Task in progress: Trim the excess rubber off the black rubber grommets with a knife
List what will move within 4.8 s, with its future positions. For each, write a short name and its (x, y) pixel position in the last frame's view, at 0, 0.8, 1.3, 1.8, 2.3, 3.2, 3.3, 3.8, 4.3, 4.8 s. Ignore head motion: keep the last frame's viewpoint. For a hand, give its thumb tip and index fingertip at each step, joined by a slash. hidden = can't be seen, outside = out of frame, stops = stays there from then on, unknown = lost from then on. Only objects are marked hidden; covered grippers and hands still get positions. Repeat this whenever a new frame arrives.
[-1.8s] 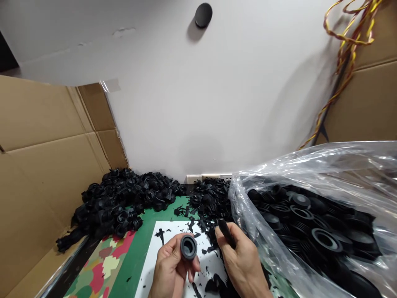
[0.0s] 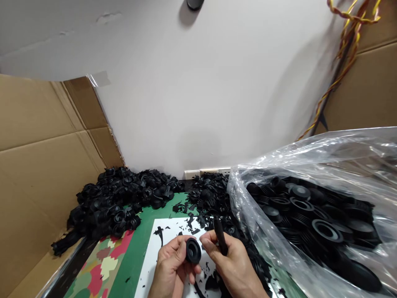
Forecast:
black-handled trimming knife: (221, 238) (219, 241) (236, 226) (235, 243) (228, 256) (231, 248) (228, 239) (206, 248) (204, 241) (221, 233)
right hand: (202, 235)/(203, 249) (215, 242)/(216, 247) (223, 221)/(215, 229) (208, 247)/(206, 242) (200, 259)/(199, 258) (207, 245)/(206, 248) (209, 241)/(210, 250) (201, 253)/(200, 266) (205, 249)/(206, 255) (213, 241)/(208, 237)

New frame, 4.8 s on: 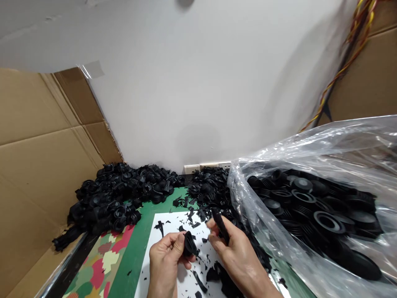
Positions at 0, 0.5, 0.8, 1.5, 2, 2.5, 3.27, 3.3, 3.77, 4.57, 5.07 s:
black ribbed rubber grommet: (190, 245) (189, 242) (188, 244) (190, 241) (195, 238) (192, 236) (198, 241) (198, 241) (201, 245) stops
black-handled trimming knife: (221, 227) (219, 228) (217, 232) (213, 233) (214, 227) (218, 225) (218, 229) (218, 229) (221, 229) stops
left hand: (187, 231)/(190, 237) (183, 233)/(190, 228) (183, 235)/(188, 228) (189, 229)/(189, 235) (191, 228)/(192, 237) (189, 226)/(190, 239) (197, 234)/(187, 240) (197, 235)/(187, 241) (193, 243)/(203, 246) (190, 245)/(198, 251) (190, 247)/(198, 260)
right hand: (213, 234)/(208, 231) (212, 234)/(205, 229) (209, 232)/(205, 240) (196, 232)/(197, 242) (197, 228)/(202, 243) (200, 227)/(207, 237) (196, 233)/(200, 232) (196, 233)/(200, 232) (199, 233)/(200, 233) (199, 233)/(203, 232) (198, 236)/(203, 234)

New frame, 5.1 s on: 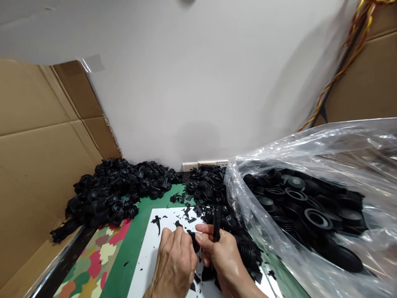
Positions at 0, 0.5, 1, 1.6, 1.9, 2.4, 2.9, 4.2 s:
black ribbed rubber grommet: (194, 241) (195, 238) (195, 241) (193, 238) (194, 237) (194, 240) (194, 236) (196, 230)
black-handled trimming knife: (216, 226) (217, 224) (215, 225) (216, 223) (219, 223) (215, 225) (218, 224) (222, 220)
left hand: (185, 241)/(192, 253) (186, 236)/(189, 247) (185, 240)/(193, 254) (184, 234)/(186, 247) (185, 237)/(191, 246) (187, 241)/(195, 256) (184, 233)/(188, 246) (169, 223)/(166, 229)
right hand: (192, 230)/(198, 229) (194, 225)/(197, 226) (194, 232)/(198, 229) (194, 225)/(196, 225) (195, 225)/(199, 225) (192, 230)/(196, 227) (195, 222)/(197, 225) (198, 219)/(201, 225)

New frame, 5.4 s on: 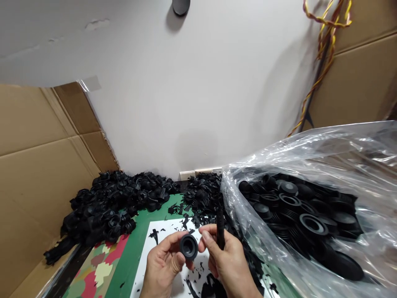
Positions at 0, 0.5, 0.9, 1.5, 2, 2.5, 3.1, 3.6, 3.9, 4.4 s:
black ribbed rubber grommet: (189, 246) (187, 245) (187, 244) (185, 245) (192, 254) (189, 250) (192, 258) (187, 249) stops
black-handled trimming knife: (220, 229) (220, 232) (220, 230) (215, 234) (210, 236) (210, 235) (208, 238) (213, 235) (216, 232) (216, 232)
left hand: (187, 252)/(188, 236) (184, 248)/(188, 234) (183, 247)/(187, 234) (184, 245)/(187, 239) (193, 261)/(191, 242) (188, 246)/(191, 245) (196, 263)/(191, 249) (187, 249)/(191, 242) (186, 250)/(188, 236) (191, 258)/(186, 235)
right hand: (202, 228)/(200, 233) (198, 233)/(200, 233) (199, 231)/(199, 235) (195, 235)/(196, 242) (193, 239)/(197, 248) (195, 248)/(194, 253) (193, 246)/(198, 255) (197, 245)/(195, 247) (197, 239)/(197, 240) (196, 237)/(197, 241)

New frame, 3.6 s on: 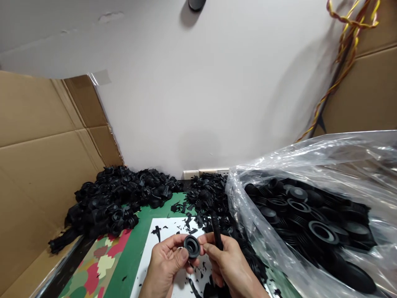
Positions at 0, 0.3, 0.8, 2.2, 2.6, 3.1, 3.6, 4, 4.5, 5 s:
black ribbed rubber grommet: (192, 247) (191, 245) (190, 246) (185, 246) (190, 251) (186, 253) (184, 252) (185, 253) (185, 254) (189, 256)
black-handled trimming knife: (217, 234) (220, 232) (220, 232) (231, 229) (213, 241) (223, 236) (234, 230) (230, 245) (227, 251) (241, 232)
left hand: (192, 246)/(194, 240) (191, 248)/(192, 234) (196, 256)/(190, 233) (193, 253)/(188, 236) (195, 258)/(188, 243) (189, 253)/(187, 247) (185, 252)/(188, 249) (183, 254)/(188, 250) (184, 253)/(189, 251) (189, 255)/(193, 256)
right hand: (201, 244)/(198, 245) (201, 237)/(200, 239) (201, 236)/(200, 239) (211, 228)/(206, 233) (193, 244)/(199, 256) unknown

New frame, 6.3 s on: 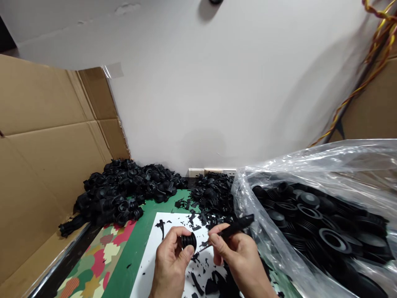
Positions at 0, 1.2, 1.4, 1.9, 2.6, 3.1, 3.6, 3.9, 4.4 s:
black ribbed rubber grommet: (189, 242) (193, 242) (193, 242) (194, 244) (192, 249) (192, 249) (195, 253) (193, 248) (190, 243)
black-handled trimming knife: (232, 228) (223, 236) (223, 236) (224, 234) (233, 244) (232, 243) (250, 232) (241, 231) (219, 229)
left hand: (192, 246)/(190, 236) (196, 243)/(193, 230) (197, 243)/(192, 231) (196, 244)/(193, 232) (195, 249)/(197, 244) (197, 251)/(199, 246) (196, 257)/(199, 249) (196, 254)/(196, 242) (194, 249)/(190, 235)
right hand: (208, 231)/(209, 236) (201, 242)/(202, 247) (200, 243)/(203, 248) (202, 240)/(204, 247) (205, 243)/(205, 244) (205, 242)/(204, 246) (225, 226)/(223, 230) (217, 229)/(217, 234) (206, 232)/(204, 237)

